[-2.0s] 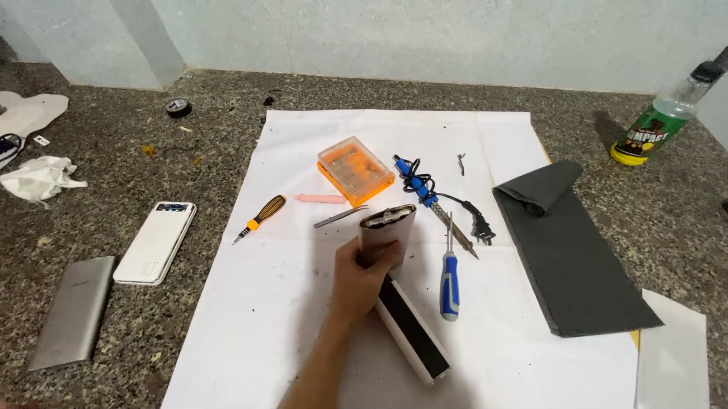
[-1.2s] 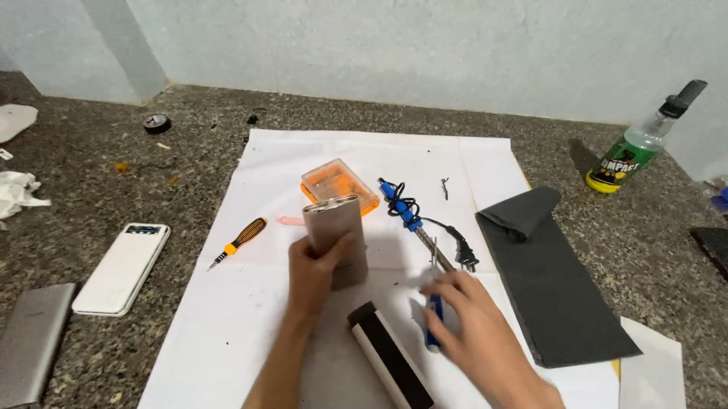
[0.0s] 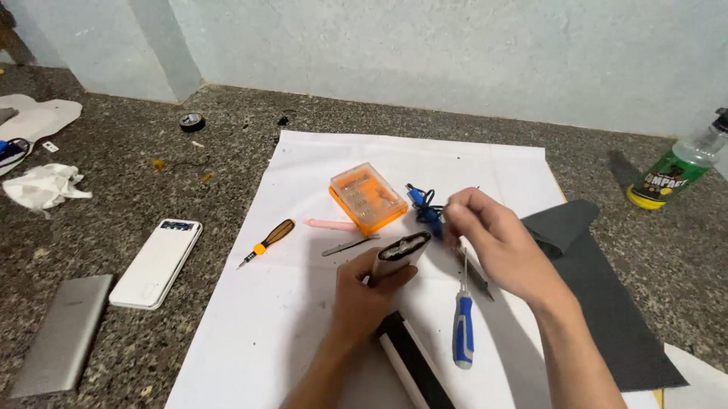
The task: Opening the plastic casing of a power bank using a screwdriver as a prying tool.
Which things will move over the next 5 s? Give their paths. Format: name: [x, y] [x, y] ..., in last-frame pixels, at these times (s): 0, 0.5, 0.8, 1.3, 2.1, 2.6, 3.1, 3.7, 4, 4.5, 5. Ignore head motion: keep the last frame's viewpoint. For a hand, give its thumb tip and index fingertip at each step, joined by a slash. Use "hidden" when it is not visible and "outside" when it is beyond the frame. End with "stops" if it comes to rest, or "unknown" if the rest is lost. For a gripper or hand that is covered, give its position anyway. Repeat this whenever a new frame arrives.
rose-silver power bank with open end: [396, 259] [404, 265] [402, 270] [408, 267] [401, 278] stops
left hand: [412, 268]/[401, 273] [416, 272]/[412, 256] [418, 273]/[418, 253] [417, 275]/[422, 244] [417, 278]/[430, 251] [420, 281]/[431, 254] [420, 279]/[431, 257] [421, 277]/[434, 262] [421, 284]/[430, 258] stops
right hand: [451, 205]/[449, 226] [447, 214]/[449, 226] [449, 222]/[443, 218] [438, 232]/[434, 241] [412, 275]/[406, 277] [413, 279]/[411, 284] [410, 279]/[407, 285] [416, 276]/[413, 284] [417, 278]/[416, 288] [416, 279]/[418, 290] [419, 280]/[425, 293]

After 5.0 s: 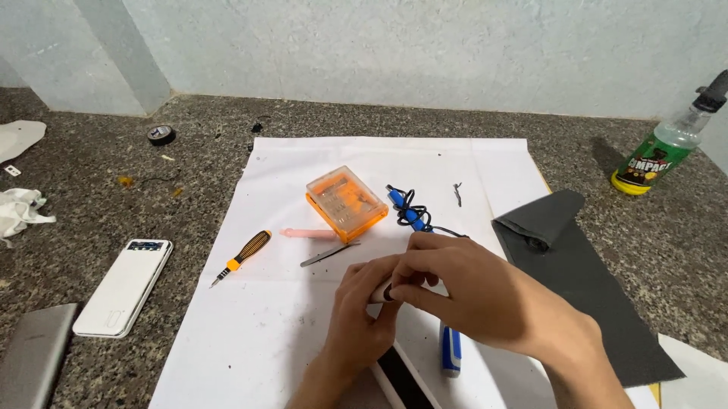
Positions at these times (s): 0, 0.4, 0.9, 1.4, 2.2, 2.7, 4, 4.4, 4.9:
right hand: [394, 290]/[402, 302] [391, 292]/[395, 303] [389, 296]/[401, 306] [389, 295]/[401, 309] [383, 291]/[390, 308] [380, 287]/[384, 305] [397, 296]/[397, 302] [398, 302]/[389, 303] [395, 302]/[392, 309]

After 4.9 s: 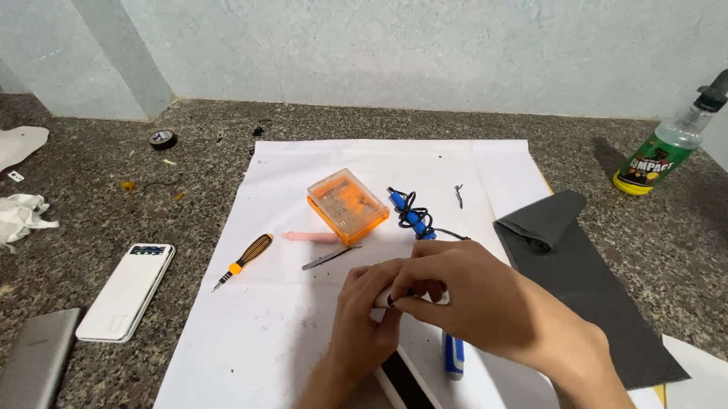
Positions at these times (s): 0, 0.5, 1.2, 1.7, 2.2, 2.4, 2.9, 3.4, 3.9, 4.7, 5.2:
rose-silver power bank with open end: [386, 298] [390, 300] [389, 299] [375, 291] [377, 289] [378, 290] [356, 291] [374, 297] [376, 296] [382, 295] [376, 263]
tiny screw: hidden hidden hidden hidden [415, 296] [413, 292] [415, 293] [406, 277] [405, 269] hidden hidden
left hand: [405, 294]/[415, 270] [404, 298]/[418, 274] [396, 299]/[392, 241] [421, 309]/[358, 259] [392, 290]/[359, 281] [392, 288]/[359, 280] [395, 290]/[339, 285] [396, 287]/[366, 290] [401, 289]/[366, 295] [401, 291]/[370, 291] [390, 276]/[398, 247]
right hand: [396, 304]/[393, 312] [402, 301]/[401, 314] [399, 307]/[400, 316] [415, 317]/[421, 323] [421, 298]/[428, 311] [415, 295]/[429, 308] [416, 295]/[432, 307] [414, 278]/[419, 287] [410, 269]/[415, 282] [406, 267]/[411, 276] [453, 234]/[456, 249]

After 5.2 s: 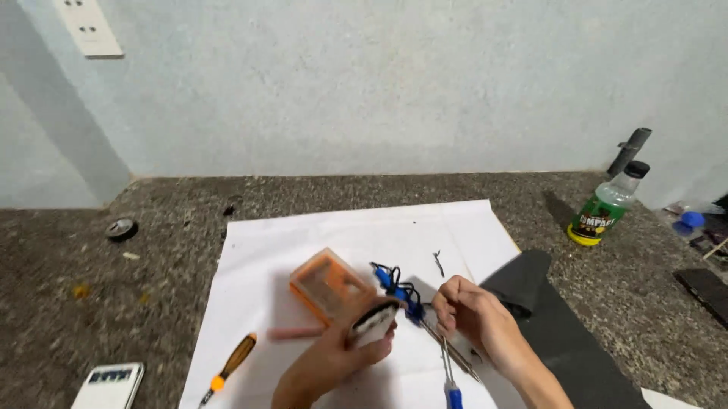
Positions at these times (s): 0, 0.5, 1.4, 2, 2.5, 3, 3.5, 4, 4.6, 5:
rose-silver power bank with open end: [373, 324] [385, 320] [380, 319] [372, 304] [351, 296] [354, 292] [358, 296] [359, 300] [362, 301] [366, 304]
tiny screw: hidden hidden hidden [411, 286] [406, 325] hidden hidden hidden hidden hidden
left hand: [391, 341]/[396, 303] [406, 327]/[427, 299] [392, 330]/[421, 310] [380, 313]/[417, 278] [370, 326]/[378, 299] [371, 311]/[402, 268] [377, 320]/[408, 270] [374, 309]/[405, 277] [376, 310]/[416, 278] [376, 319]/[417, 277]
right hand: [455, 287]/[459, 304] [421, 283]/[423, 287] [410, 292]/[405, 295] [414, 285]/[415, 296] [414, 323]/[416, 325] [404, 321]/[436, 322] [407, 332]/[413, 342] [416, 268]/[421, 291] [404, 267]/[409, 285] [410, 288]/[410, 298]

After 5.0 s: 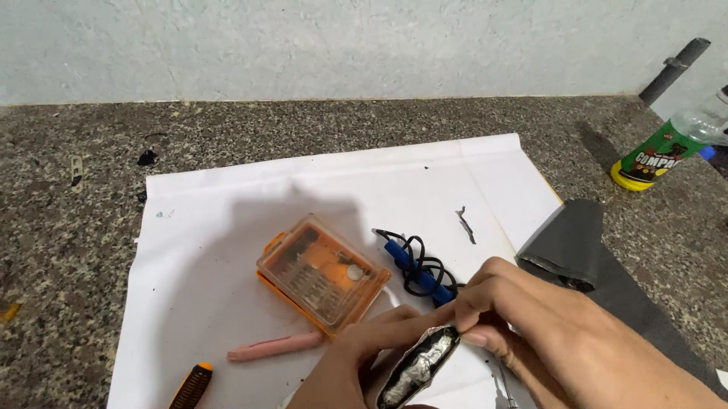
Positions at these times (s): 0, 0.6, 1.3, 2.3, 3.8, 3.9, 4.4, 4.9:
rose-silver power bank with open end: [414, 368] [424, 368] [432, 370] [470, 372] [455, 395] stops
left hand: outside/[472, 308] [439, 385]/[473, 319] [441, 350]/[433, 345] outside/[493, 309] [465, 366]/[461, 331] [467, 370]/[461, 332] [463, 355]/[465, 334] [462, 365]/[460, 329]
right hand: [467, 327]/[460, 332] [474, 338]/[457, 318] [476, 345]/[468, 329] [509, 320]/[520, 335] [478, 337]/[510, 357] [480, 340]/[505, 355] [475, 337]/[504, 355] [474, 336]/[495, 350]

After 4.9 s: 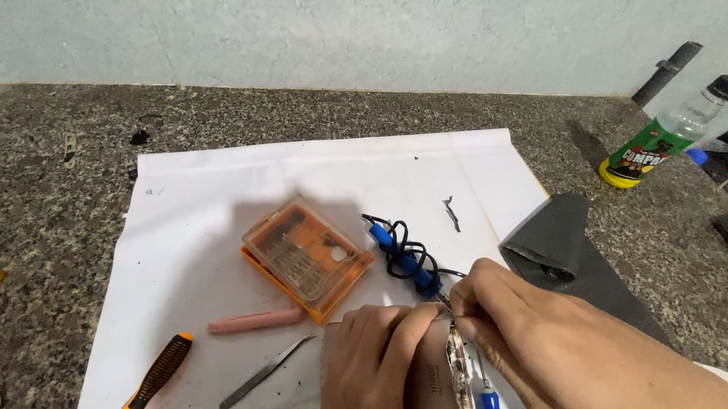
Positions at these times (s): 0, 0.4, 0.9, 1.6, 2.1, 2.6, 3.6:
left hand: [435, 341]/[435, 307] [437, 343]/[436, 307] [436, 336]/[435, 310] [438, 345]/[432, 314] [448, 333]/[436, 335] [440, 320]/[444, 363] [427, 332]/[429, 334]
right hand: [451, 317]/[472, 333] [451, 317]/[473, 335] [449, 319]/[470, 335] [450, 326]/[437, 324] [447, 321]/[456, 351] [429, 308]/[428, 345] [423, 324]/[446, 347]

